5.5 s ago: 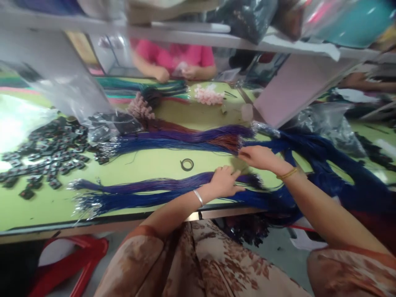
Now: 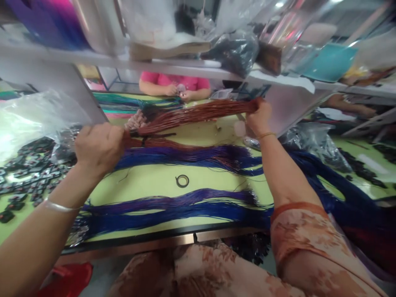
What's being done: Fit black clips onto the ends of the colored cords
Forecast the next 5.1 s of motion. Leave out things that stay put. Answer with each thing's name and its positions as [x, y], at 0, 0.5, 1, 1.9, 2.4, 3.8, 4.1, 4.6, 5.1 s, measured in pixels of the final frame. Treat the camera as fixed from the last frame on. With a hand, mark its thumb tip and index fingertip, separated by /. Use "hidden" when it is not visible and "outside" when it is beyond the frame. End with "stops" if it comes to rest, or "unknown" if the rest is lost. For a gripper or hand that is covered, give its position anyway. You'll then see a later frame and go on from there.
brown cord bundle: [183, 116] [174, 176] [171, 184] stops
left hand: [123, 132]/[118, 138] [120, 187]/[105, 185] [121, 195]/[123, 184] [165, 225]/[167, 216] [168, 213]/[168, 206] [120, 234]/[118, 226] [119, 240]/[120, 236] [114, 242]/[106, 234] [104, 246]/[104, 234]
right hand: [243, 112]/[242, 109] [224, 175]/[231, 170] [217, 187]/[216, 181] [204, 197]/[201, 192] [217, 194]/[214, 192] [196, 199]/[193, 194] [174, 210]/[175, 206] [162, 215]/[166, 210] [107, 237]/[117, 221]

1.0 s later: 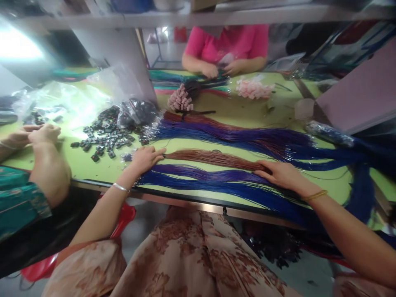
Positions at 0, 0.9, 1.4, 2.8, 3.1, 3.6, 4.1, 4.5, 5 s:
left hand: [163, 158]/[164, 151] [197, 191]/[200, 184] [201, 182]/[201, 177] [162, 187]/[160, 180] [161, 191]/[161, 189] [157, 192]/[152, 184] [151, 191]/[150, 184] [145, 187]/[150, 188] [151, 182]/[155, 173]
right hand: [257, 172]/[255, 166] [239, 177]/[237, 172] [256, 178]/[252, 175] [232, 176]/[229, 172] [207, 181]/[208, 179] [197, 182]/[199, 180] [153, 186]/[160, 177] [161, 178]/[164, 179] [163, 180]/[166, 181]

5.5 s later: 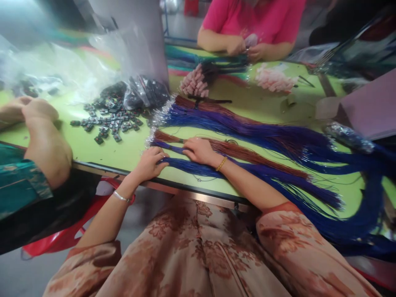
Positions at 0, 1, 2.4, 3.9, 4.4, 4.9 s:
black tape roll: [231, 142] [231, 142] [231, 142] [286, 135] [273, 162] [253, 168]
left hand: [169, 163]/[169, 158] [172, 150]/[172, 152] [287, 195]/[292, 167] [312, 207]/[305, 203] unknown
right hand: [183, 152]/[184, 150] [185, 146]/[185, 147] [287, 186]/[295, 166] [282, 132]/[284, 129] [271, 158]/[272, 156] [255, 165]/[254, 161]

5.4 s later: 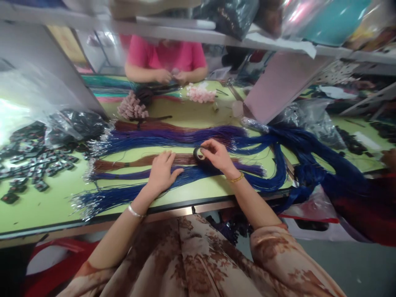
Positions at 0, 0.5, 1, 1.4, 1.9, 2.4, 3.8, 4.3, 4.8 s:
brown cord bundle: [174, 159] [174, 159] [174, 159] [174, 159] [174, 159] [174, 159] [174, 159] [184, 153] [186, 152]
black tape roll: [200, 153] [169, 148] [180, 151] [184, 160] [187, 166] [223, 173] [246, 180] [249, 181] [244, 178]
left hand: [182, 170]/[177, 156] [183, 175]/[175, 158] [176, 170]/[174, 161] [177, 163]/[176, 155] [184, 162]/[179, 165] [221, 167]/[218, 169] [232, 165]/[234, 162] [230, 163]/[232, 158] [228, 163]/[232, 158]
right hand: [200, 151]/[201, 149] [170, 144]/[168, 142] [181, 147]/[181, 145] [182, 158]/[183, 155] [188, 169]/[187, 162] [219, 173]/[217, 165] [250, 171]/[249, 174] [253, 171]/[253, 173] [249, 169]/[249, 171]

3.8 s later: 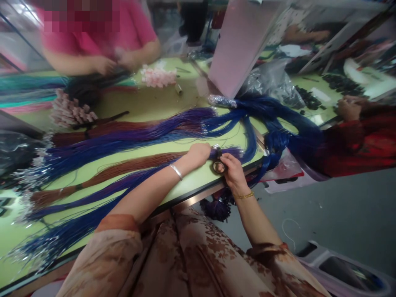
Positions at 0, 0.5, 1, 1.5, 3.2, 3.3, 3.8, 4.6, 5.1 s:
brown cord bundle: [133, 165] [130, 165] [131, 164] [126, 166] [126, 168] stops
black tape roll: [218, 167] [221, 166] [216, 165] [208, 149] hidden hidden [200, 146] [210, 163] [193, 147]
purple cord bundle: [136, 177] [134, 176] [135, 175] [130, 183] stops
left hand: [203, 153]/[206, 149] [203, 152]/[204, 145] [200, 152]/[204, 145] [201, 157]/[201, 156] [206, 155]/[209, 154] [206, 159]/[209, 157] [204, 161]/[200, 151] [205, 161]/[201, 155] [201, 158]/[201, 154]
right hand: [220, 157]/[221, 159] [223, 156]/[224, 158] [218, 155]/[220, 157] [208, 147]/[207, 148] [210, 135]/[207, 136] [201, 139]/[204, 141] [195, 142]/[196, 137] [210, 161]/[209, 162] [191, 151]/[189, 148]

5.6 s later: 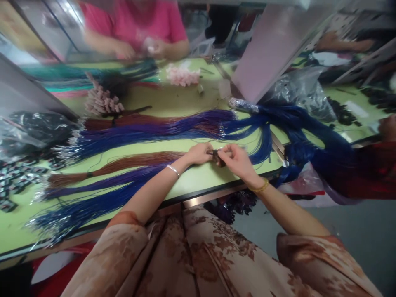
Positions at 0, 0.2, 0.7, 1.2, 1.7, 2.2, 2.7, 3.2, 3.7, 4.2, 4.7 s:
brown cord bundle: [139, 160] [140, 158] [150, 160] [150, 159] [142, 164] [142, 164] [142, 164] [142, 164] [136, 167] [127, 171] [121, 167]
black tape roll: [219, 159] [219, 164] [219, 167] [161, 164] [108, 160] [105, 155] stops
black thread snips: [140, 110] [140, 110] [140, 110] [140, 110] [140, 110] [140, 110] [132, 115] [133, 99] [104, 172] [99, 174] [113, 183]
left hand: [214, 157]/[213, 151] [217, 155]/[214, 147] [222, 153]/[212, 158] [218, 177]/[213, 160] [125, 206]/[109, 190] [132, 199]/[121, 180] [124, 193]/[122, 180] [75, 199]/[79, 189] [79, 184]/[87, 182] [64, 192]/[73, 185] [65, 194]/[72, 192]
right hand: [216, 152]/[219, 152] [217, 162]/[221, 163] [214, 164]/[219, 172] [161, 141]/[156, 132] [109, 161]/[106, 160] [104, 158]/[101, 156] [136, 113]/[136, 110] [135, 107]/[136, 103] [102, 173]/[107, 172] [106, 174]/[99, 172] [117, 184]/[114, 183]

